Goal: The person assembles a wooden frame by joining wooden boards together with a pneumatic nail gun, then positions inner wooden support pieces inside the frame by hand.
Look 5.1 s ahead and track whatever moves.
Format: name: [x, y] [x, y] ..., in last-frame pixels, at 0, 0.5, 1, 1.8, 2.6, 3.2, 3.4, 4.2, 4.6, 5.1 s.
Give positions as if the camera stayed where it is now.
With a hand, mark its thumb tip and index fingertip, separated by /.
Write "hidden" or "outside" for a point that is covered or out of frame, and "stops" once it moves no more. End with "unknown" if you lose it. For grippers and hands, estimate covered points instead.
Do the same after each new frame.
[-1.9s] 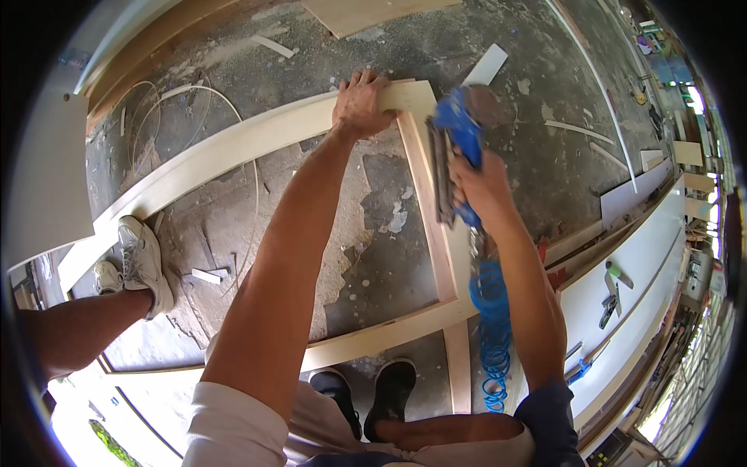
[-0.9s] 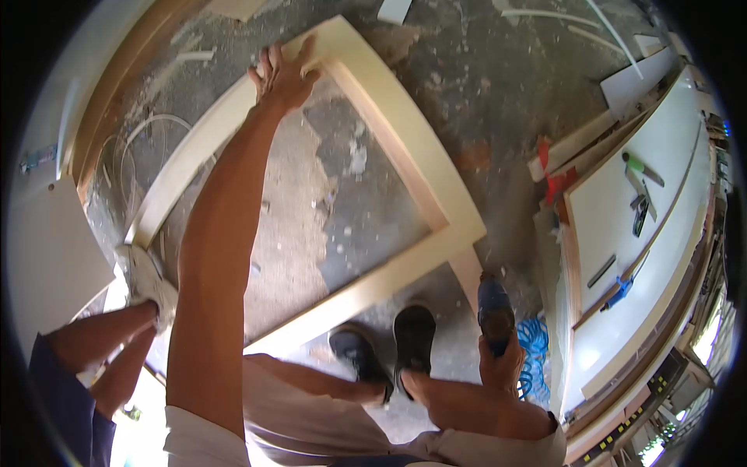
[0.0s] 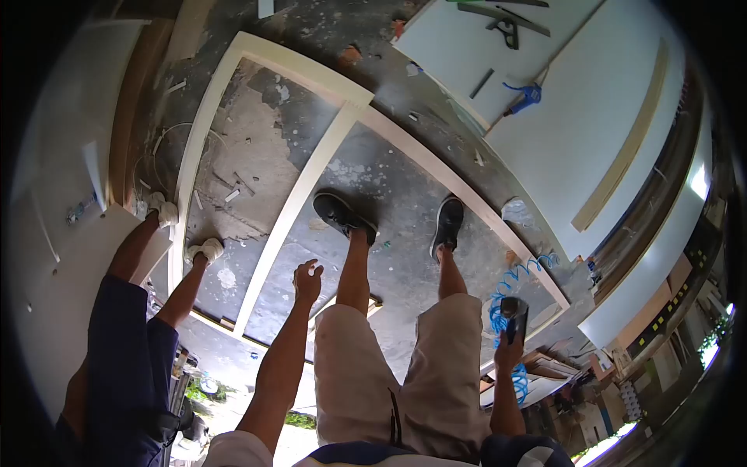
blue pneumatic nail gun: [512, 318] [579, 185] [565, 175] [560, 186] stops
blue coiled air hose: [509, 286] [515, 244] [508, 245] [516, 225] stops
left hand: [320, 269]/[315, 262] [367, 299]/[359, 293] [387, 335]/[381, 331] [400, 390]/[396, 386] [421, 400]/[415, 392] [469, 406]/[467, 400] [472, 414]/[467, 406] [467, 418]/[467, 413] [453, 421]/[452, 416] [428, 423]/[425, 416]
right hand: [502, 331]/[511, 331] [563, 191]/[573, 192] [548, 181]/[559, 176] [533, 286]/[536, 280] [552, 301]/[554, 299] [570, 335]/[566, 330] [566, 330]/[566, 327] [479, 398]/[478, 394] [499, 388]/[498, 385] [479, 396]/[481, 393]

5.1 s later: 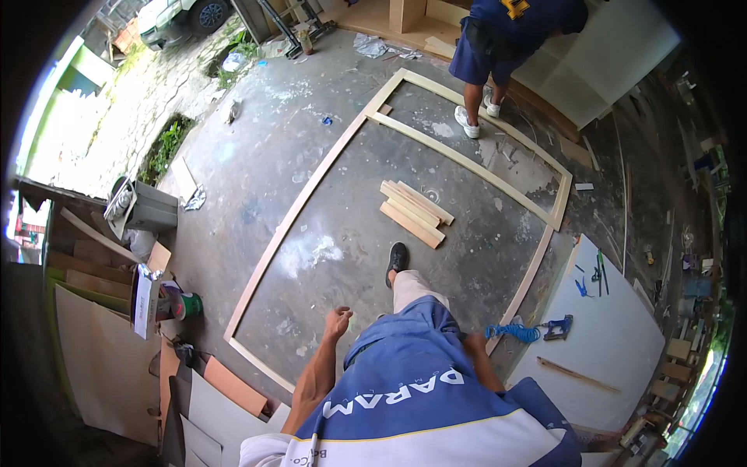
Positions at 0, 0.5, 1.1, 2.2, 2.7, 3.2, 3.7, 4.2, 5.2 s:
left hand: [350, 313]/[348, 309] [312, 273]/[313, 274] [302, 184]/[302, 188] [306, 164]/[306, 168] [322, 165]/[322, 168] [305, 172]/[306, 176] [306, 169]/[304, 175] [307, 172]/[307, 176] [310, 167]/[309, 172]
right hand: [462, 337]/[461, 340] [457, 199]/[456, 202] [430, 268]/[427, 272] [390, 227]/[391, 232] [386, 240]/[387, 243] [384, 240]/[385, 244] [384, 239]/[386, 243] [387, 240]/[387, 243] [390, 236]/[389, 239]

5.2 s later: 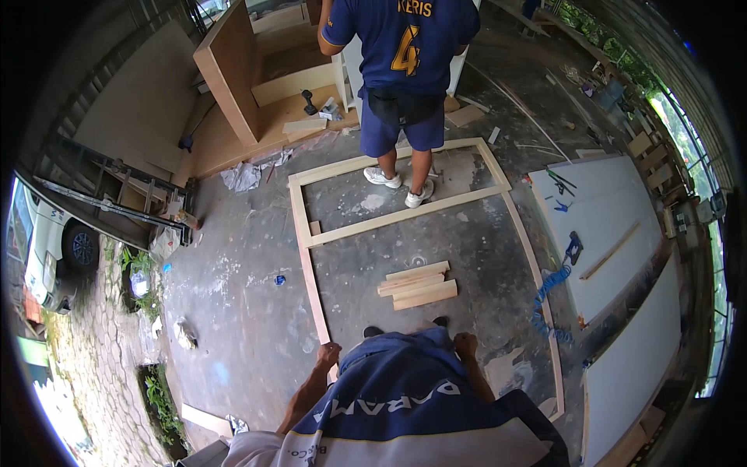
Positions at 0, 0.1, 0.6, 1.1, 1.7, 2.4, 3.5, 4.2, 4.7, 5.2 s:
rectangular pale wooden frame: [403, 184] [403, 184] [403, 184] [403, 184] [403, 184] [403, 184] [403, 184] [389, 197] [384, 204] [375, 216]
left hand: [340, 346]/[340, 348] [340, 345]/[341, 348] [340, 341]/[341, 344] [340, 340]/[341, 342] [332, 343]/[333, 344] [318, 289]/[318, 291] [341, 244]/[339, 231] [332, 240]/[328, 232] [332, 238]/[329, 228] [329, 234]/[326, 222]
right hand: [456, 334]/[455, 335] [456, 334]/[455, 336] [457, 340]/[457, 341] [458, 344]/[456, 346] [452, 338]/[450, 340] [425, 265]/[425, 267] [367, 257]/[374, 254] [362, 258]/[368, 256] [386, 274]/[389, 276] [401, 281]/[414, 286]

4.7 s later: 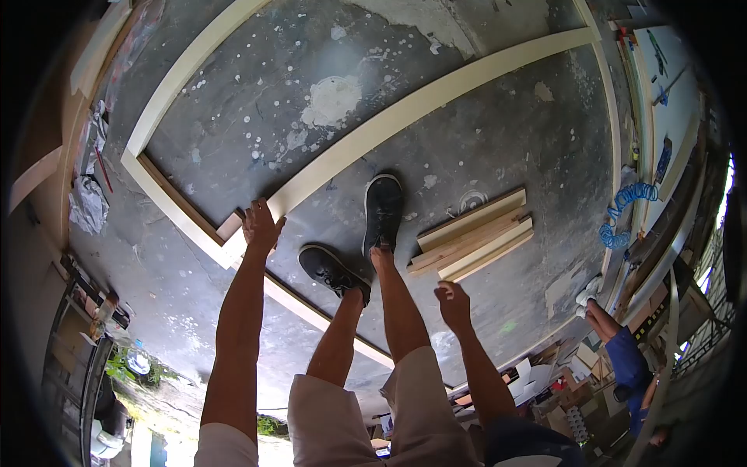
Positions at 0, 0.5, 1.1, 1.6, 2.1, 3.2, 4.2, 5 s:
short pale wooden board: [469, 241] [469, 243] [499, 253] [434, 195] [421, 159] [300, 65] [302, 69] [294, 63]
small brown wooden block: [231, 225] [231, 225] [247, 236] [255, 228] [330, 148] [371, 152] stops
rectangular pale wooden frame: [350, 64] [333, 83] stops
left hand: [282, 221]/[262, 202] [274, 223]/[250, 202] [262, 254]/[226, 222] [274, 252]/[248, 208] [352, 178]/[331, 120] [360, 141]/[338, 131] [343, 134]/[335, 140] [346, 136]/[336, 140]
right hand: [437, 289]/[440, 283] [446, 240]/[471, 249] [489, 266]/[495, 273] [410, 207]/[433, 201] [390, 198]/[423, 181] [306, 100]/[324, 64] [355, 117]/[357, 100] [298, 87]/[311, 53]

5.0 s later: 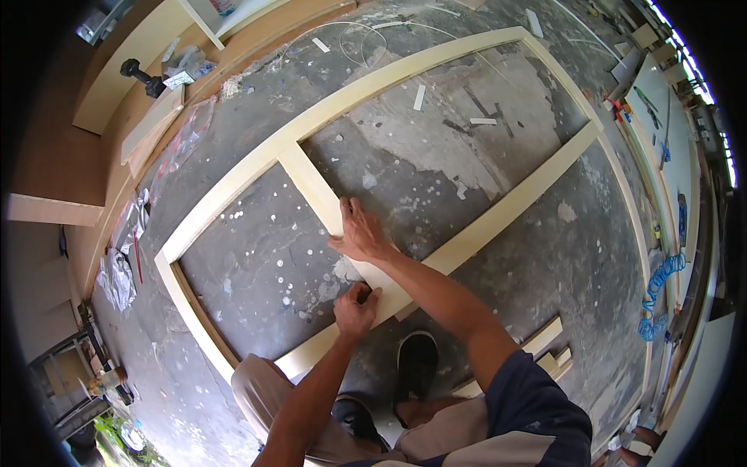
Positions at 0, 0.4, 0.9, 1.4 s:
right hand: [332, 237]/[345, 202] [332, 238]/[344, 200] [355, 261]/[366, 225] [381, 273]/[377, 240]

